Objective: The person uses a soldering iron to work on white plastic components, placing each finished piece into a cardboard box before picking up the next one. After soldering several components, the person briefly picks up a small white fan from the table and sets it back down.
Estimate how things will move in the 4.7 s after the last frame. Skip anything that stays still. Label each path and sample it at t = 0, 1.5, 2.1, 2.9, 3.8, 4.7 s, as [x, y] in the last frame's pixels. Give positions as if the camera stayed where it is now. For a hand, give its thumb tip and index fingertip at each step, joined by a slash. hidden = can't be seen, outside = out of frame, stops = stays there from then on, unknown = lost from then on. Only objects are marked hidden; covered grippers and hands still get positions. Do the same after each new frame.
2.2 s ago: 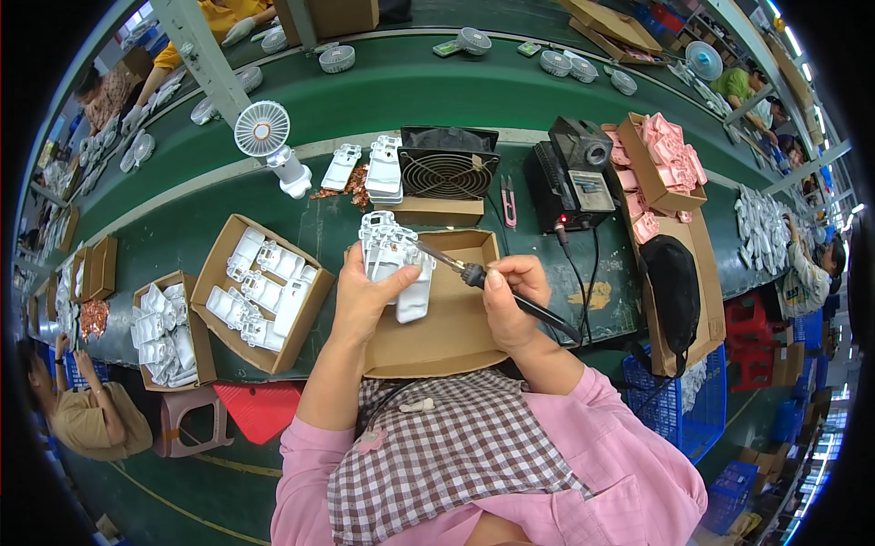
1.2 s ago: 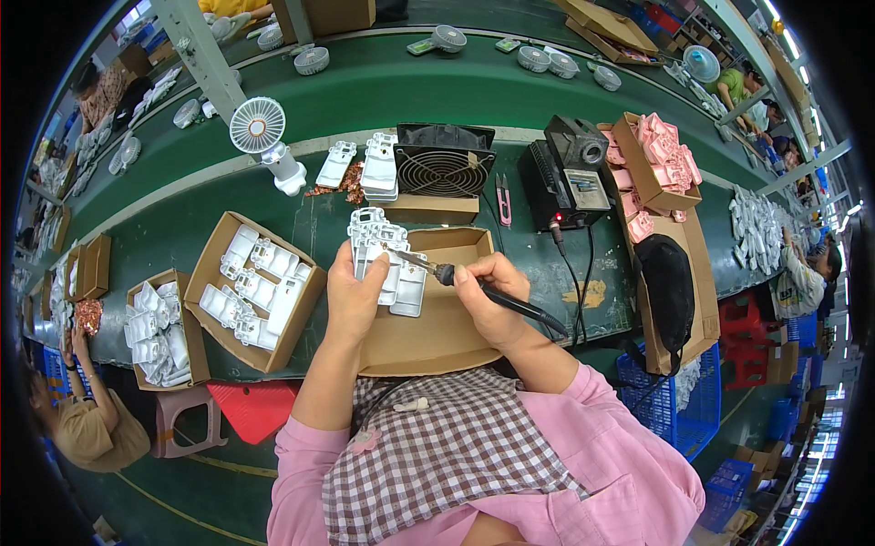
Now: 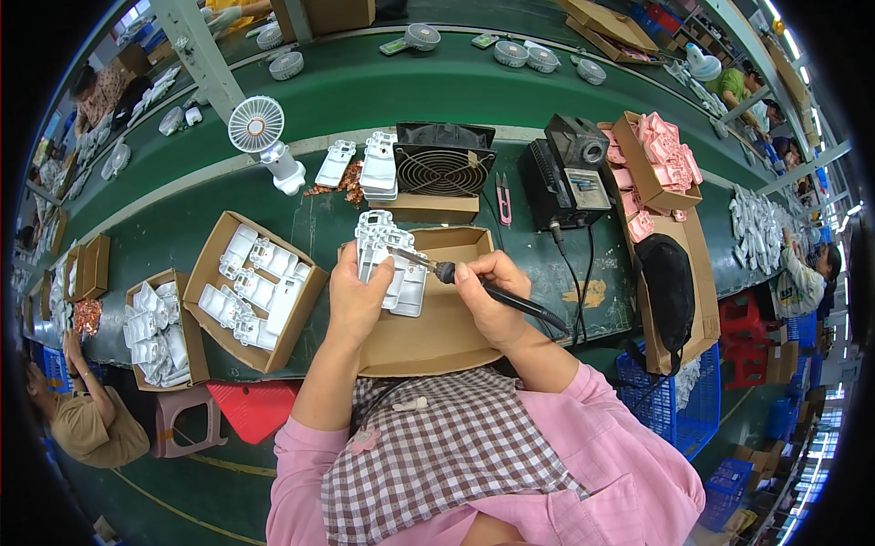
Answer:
left hand: [390, 262]/[384, 246] [383, 254]/[383, 246] [387, 258]/[388, 250] [398, 260]/[398, 251] [387, 255]/[397, 256] [392, 259]/[402, 259]

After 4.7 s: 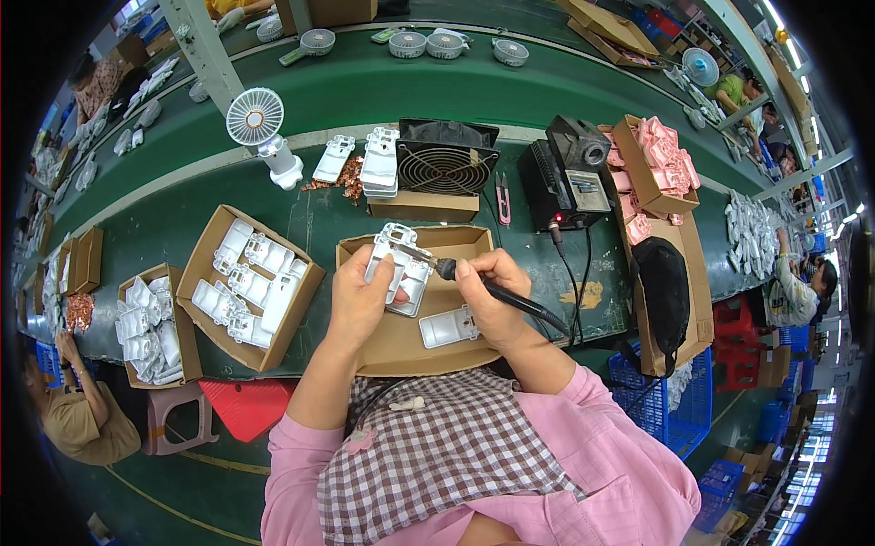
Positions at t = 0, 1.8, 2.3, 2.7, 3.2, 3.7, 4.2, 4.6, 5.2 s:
black soldering iron: [472, 278] [488, 271] [499, 266] [502, 262] [508, 258] [507, 256] [501, 266] [505, 263] [501, 269]
stack of white plastic components: [390, 259] [372, 287] stops
right hand: [459, 268]/[468, 274] [473, 257]/[479, 260] [496, 251]/[499, 263] [505, 246]/[509, 255] [508, 246]/[512, 256] [511, 243]/[515, 251] [499, 250]/[502, 259] [505, 247]/[510, 254] [495, 254]/[500, 261]

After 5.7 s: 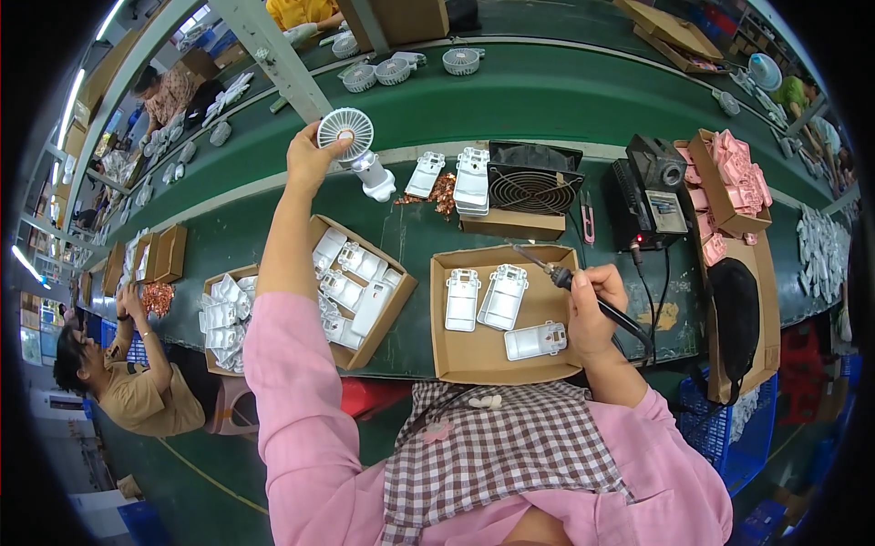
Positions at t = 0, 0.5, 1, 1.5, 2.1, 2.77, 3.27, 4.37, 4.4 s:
stack of white plastic components: [304, 303] [304, 303] [304, 303] [304, 303] [308, 310] [304, 308] [306, 310] [273, 299] [270, 297]
left hand: [350, 142]/[333, 128] [347, 144]/[325, 129] [325, 155]/[289, 139] [375, 316]/[355, 293] [292, 304]/[296, 296] [291, 311]/[304, 285] [300, 321]/[306, 292] [276, 308]/[284, 292] [274, 303]/[284, 287]

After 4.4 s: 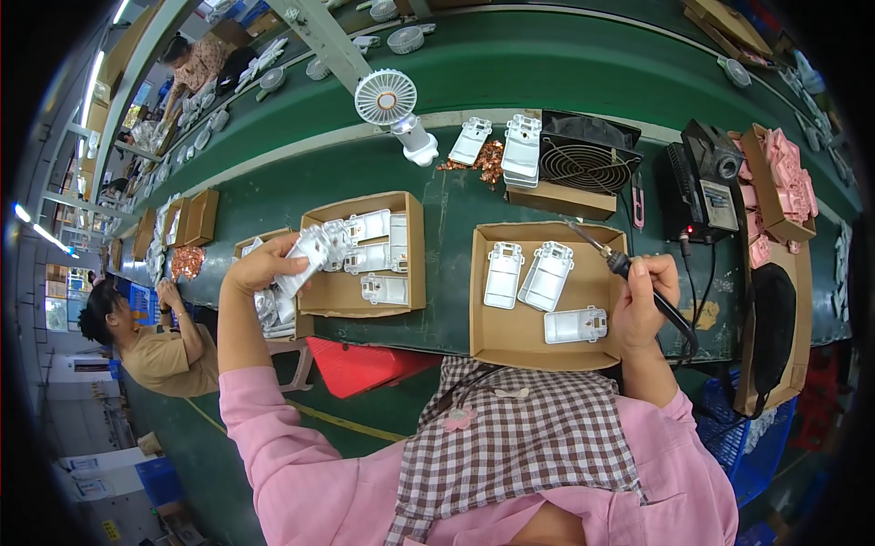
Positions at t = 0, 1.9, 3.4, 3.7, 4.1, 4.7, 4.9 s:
black soldering iron: [634, 277] [609, 282] [619, 283] [619, 288] [605, 286] stops
stack of white plastic components: [304, 259] [520, 230] [526, 231] [520, 228] stops
left hand: [308, 266]/[319, 250] [533, 250]/[524, 230] [537, 255]/[526, 233] [527, 248]/[523, 227] [518, 241]/[519, 226] stops
right hand: [637, 261]/[640, 272] [598, 270]/[605, 276] [609, 267]/[615, 277] [613, 272]/[619, 283] [594, 272]/[600, 281] stops

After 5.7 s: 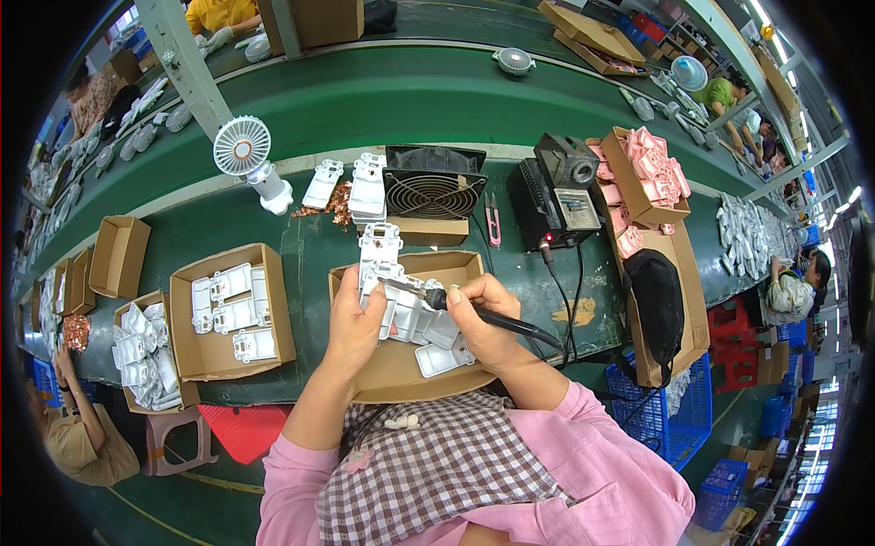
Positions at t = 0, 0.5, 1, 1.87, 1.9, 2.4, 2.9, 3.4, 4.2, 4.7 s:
black soldering iron: [463, 307] [489, 306] [478, 310] [465, 310] [465, 310] [464, 311] [467, 308] [466, 309] [488, 300] [482, 300]
stack of white plastic components: [379, 270] [377, 265] [377, 290] [372, 291] [371, 291] [373, 292] [376, 293] [380, 294] [373, 321] [373, 321]
left hand: [382, 284]/[382, 270] [384, 282]/[387, 264] [380, 281]/[386, 270] [374, 281]/[379, 269] [373, 281]/[378, 269] [373, 284]/[380, 269] [376, 284]/[384, 270] [382, 286]/[389, 273] [248, 303]/[232, 306] [272, 319]/[242, 296]
right hand: [450, 296]/[458, 303] [484, 293]/[489, 301] [467, 300]/[474, 303] [452, 301]/[462, 307] [451, 301]/[461, 307] [450, 301]/[460, 307] [455, 298]/[464, 303] [453, 300]/[461, 306] [481, 284]/[489, 296] [475, 286]/[483, 295]

